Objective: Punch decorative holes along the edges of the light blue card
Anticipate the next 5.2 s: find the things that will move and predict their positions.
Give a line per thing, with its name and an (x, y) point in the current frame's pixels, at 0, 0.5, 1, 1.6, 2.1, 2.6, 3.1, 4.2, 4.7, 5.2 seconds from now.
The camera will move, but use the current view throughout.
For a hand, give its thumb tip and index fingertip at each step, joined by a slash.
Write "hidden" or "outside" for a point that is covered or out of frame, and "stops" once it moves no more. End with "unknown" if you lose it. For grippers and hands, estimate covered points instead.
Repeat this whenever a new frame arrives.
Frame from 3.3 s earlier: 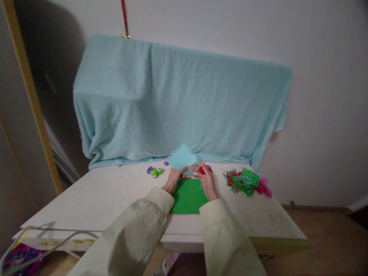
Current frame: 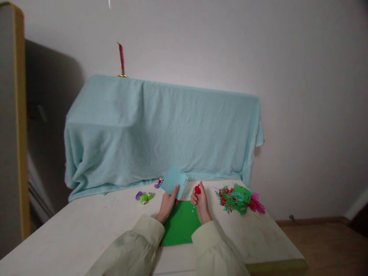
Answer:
light blue card: (174, 182) (175, 182) (177, 183) (178, 183) (178, 184) (178, 183) (179, 184) stops
red craft punch: (197, 189) (202, 190) (192, 193) stops
left hand: (179, 188)/(178, 197) (180, 188)/(180, 188) (182, 190)/(181, 192) (182, 190)/(181, 194) (182, 189)/(181, 194) (182, 190)/(181, 193) (184, 191)/(182, 196) (184, 192)/(184, 193) (183, 191)/(183, 193) (184, 192)/(184, 196)
right hand: (202, 183)/(196, 193) (192, 187)/(192, 190) (193, 185)/(192, 196) (192, 186)/(191, 195) (191, 186)/(190, 194) (192, 186)/(191, 195) (190, 187)/(191, 195) (185, 193)/(188, 198) stops

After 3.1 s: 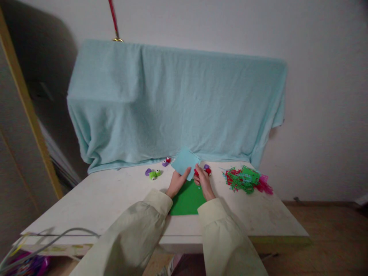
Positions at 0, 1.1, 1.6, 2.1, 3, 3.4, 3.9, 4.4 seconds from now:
light blue card: (186, 163) (189, 162) (188, 161) (188, 162) (182, 159) (185, 159) (184, 159) (179, 158)
left hand: (190, 170)/(188, 174) (190, 170)/(190, 171) (189, 169)/(190, 171) (191, 171)/(191, 174) (183, 166)/(183, 177) (185, 167)/(184, 179) (185, 167)/(184, 177) (181, 166)/(180, 177)
right hand: (197, 166)/(197, 174) (191, 171)/(194, 176) (191, 171)/(193, 179) (192, 170)/(193, 177) (197, 167)/(195, 172) (208, 165)/(199, 170) (206, 165)/(194, 174) (198, 166)/(194, 177)

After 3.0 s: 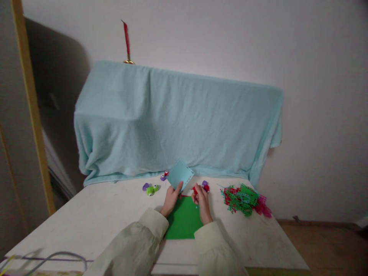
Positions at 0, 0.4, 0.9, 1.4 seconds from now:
right hand: (196, 185)/(193, 190) (207, 183)/(198, 188) (205, 183)/(192, 193) (197, 184)/(192, 195)

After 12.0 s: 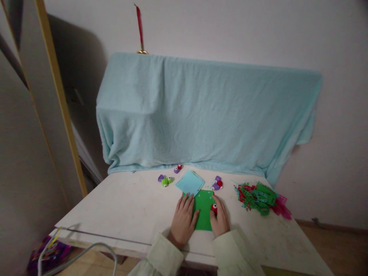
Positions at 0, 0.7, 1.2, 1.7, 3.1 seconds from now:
left hand: (198, 212)/(198, 199) (198, 213)/(198, 199) (198, 213)/(198, 199) (198, 213)/(199, 199) (170, 181)/(171, 175)

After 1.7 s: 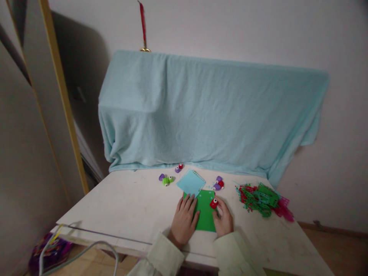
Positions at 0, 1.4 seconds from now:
left hand: (199, 213)/(200, 199) (171, 180)/(172, 175)

